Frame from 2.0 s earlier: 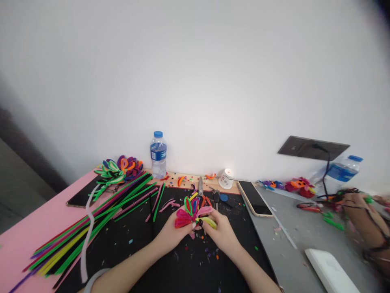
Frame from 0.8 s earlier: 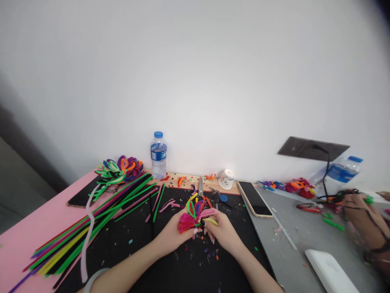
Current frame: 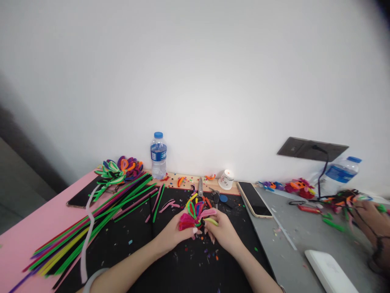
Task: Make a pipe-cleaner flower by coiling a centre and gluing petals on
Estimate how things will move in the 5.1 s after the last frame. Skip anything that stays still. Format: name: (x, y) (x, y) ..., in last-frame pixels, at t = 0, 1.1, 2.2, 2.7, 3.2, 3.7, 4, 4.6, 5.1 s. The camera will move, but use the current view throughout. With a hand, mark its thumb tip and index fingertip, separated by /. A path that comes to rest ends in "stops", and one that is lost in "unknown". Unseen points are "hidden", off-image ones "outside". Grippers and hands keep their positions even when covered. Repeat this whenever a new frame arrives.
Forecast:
multicoloured pipe-cleaner flower: (196, 217) (196, 217) (187, 211) stops
pink hot glue gun: hidden (301, 226) (301, 226) (296, 213) (293, 205) (241, 212) (221, 216) (217, 216) (217, 217)
left hand: (199, 230)/(201, 217) (184, 208)/(200, 212) (178, 201)/(189, 207) (178, 201)/(189, 209) (179, 202)/(190, 209) (180, 202)/(188, 210) (181, 204)/(190, 213) stops
right hand: (205, 222)/(203, 218) (206, 221)/(205, 216) (261, 196)/(259, 193) unknown

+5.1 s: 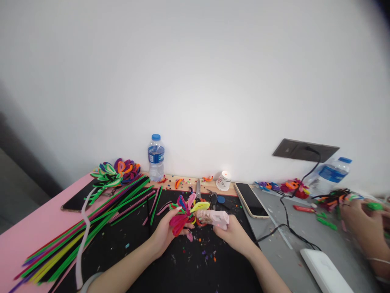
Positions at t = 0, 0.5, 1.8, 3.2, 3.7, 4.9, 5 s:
multicoloured pipe-cleaner flower: (186, 214) (187, 214) (187, 214) (184, 209) (180, 206) (163, 196) (163, 196)
pink hot glue gun: (214, 218) (215, 219) (215, 218) hidden (281, 209) (285, 215) (285, 215)
left hand: (181, 207)/(188, 215) (181, 208)/(189, 216) (181, 208)/(186, 212) (177, 206)/(181, 211) (174, 206)/(178, 208) (164, 200)/(162, 196) (164, 199)/(163, 195)

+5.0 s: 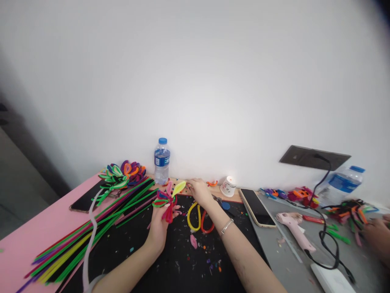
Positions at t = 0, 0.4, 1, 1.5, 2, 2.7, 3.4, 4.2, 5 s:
multicoloured pipe-cleaner flower: (169, 200) (171, 202) (181, 210) (189, 217) (192, 222) stops
orange pipe-cleaner petal: hidden (188, 182) (209, 213) (210, 218) (210, 218) (210, 220) (209, 222) stops
left hand: (169, 204)/(168, 200) (169, 204)/(170, 203) (178, 209)/(181, 210) (186, 215)/(188, 213) (193, 221)/(191, 208) (196, 223)/(194, 209) (197, 226)/(194, 213) stops
right hand: (192, 187)/(186, 186) (191, 184)/(186, 182) (205, 209)/(207, 211) (209, 215)/(211, 218) (208, 216)/(213, 223) (206, 219)/(212, 226) (206, 223)/(210, 228) stops

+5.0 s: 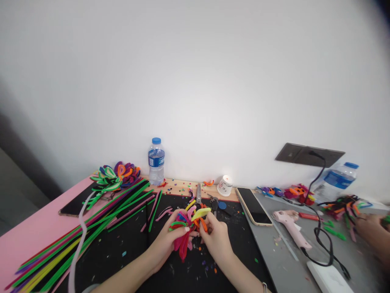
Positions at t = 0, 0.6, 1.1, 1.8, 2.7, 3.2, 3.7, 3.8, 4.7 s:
multicoloured pipe-cleaner flower: (188, 225) (188, 225) (188, 225) (188, 224) (188, 224) (188, 224) (187, 224) (186, 224) (165, 201)
orange pipe-cleaner petal: (203, 224) (203, 224) (203, 224) (203, 224) (203, 224) (203, 224) (203, 223) (202, 222) (177, 195)
left hand: (191, 227)/(189, 214) (191, 226)/(188, 214) (191, 226)/(188, 215) (190, 226)/(188, 214) (189, 226)/(188, 215) (188, 226)/(188, 215) (186, 224)/(188, 211) (186, 224)/(188, 211) (166, 204)/(168, 202)
right hand: (202, 225)/(206, 230) (202, 226)/(206, 230) (203, 225)/(206, 230) (202, 225)/(205, 230) (202, 225)/(205, 230) (202, 225)/(205, 230) (202, 223)/(205, 229) (201, 222)/(204, 227) (190, 240)/(190, 237)

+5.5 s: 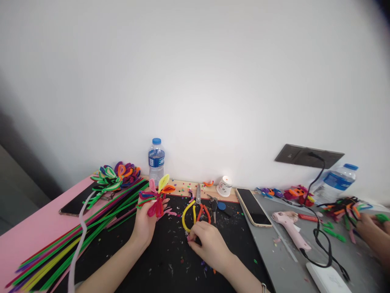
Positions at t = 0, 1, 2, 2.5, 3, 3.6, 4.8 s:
multicoloured pipe-cleaner flower: (157, 196) (163, 200) (176, 212) (177, 212) (178, 215) (182, 217) (182, 216)
pink hot glue gun: (290, 225) (290, 225) (290, 225) (290, 225) (290, 225) (287, 219) (216, 226)
orange pipe-cleaner petal: (168, 190) (175, 195) (189, 211) (190, 211) (191, 212) (194, 211) (194, 210)
orange pipe-cleaner petal: (208, 184) (208, 184) (209, 184) (219, 207) (229, 222) stops
left hand: (157, 199)/(159, 195) (162, 202)/(165, 199) (173, 210)/(178, 211) (173, 211)/(177, 210) (175, 213)/(177, 208) (180, 216)/(181, 207) (184, 216)/(181, 207)
right hand: (193, 241)/(191, 241) (196, 232)/(192, 232) (213, 184)/(210, 184) (223, 203)/(222, 204) (228, 215)/(228, 218) (285, 225)/(298, 226) (219, 237)/(217, 231)

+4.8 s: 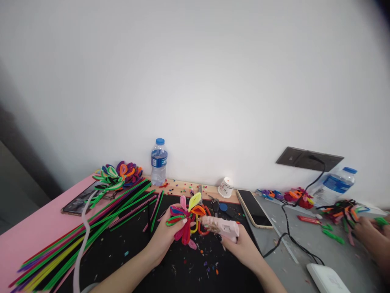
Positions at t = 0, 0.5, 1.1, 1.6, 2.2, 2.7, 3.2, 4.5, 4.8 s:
pink hot glue gun: (221, 227) (218, 228) (218, 228) (218, 228) (218, 228) (218, 227) (217, 229) (284, 212) hidden
left hand: (188, 217)/(184, 208) (189, 220)/(186, 209) (189, 219)/(187, 209) (189, 220)/(185, 209) (189, 220)/(186, 209) (189, 220)/(187, 209) (189, 222)/(187, 212) (184, 212)/(178, 204) (184, 213)/(178, 203)
right hand: (223, 238)/(220, 232) (219, 237)/(216, 239) (218, 238)/(216, 241) (219, 237)/(216, 239) (218, 237)/(218, 242) (218, 237)/(218, 243) (217, 237)/(213, 236) (281, 220)/(284, 219) unknown

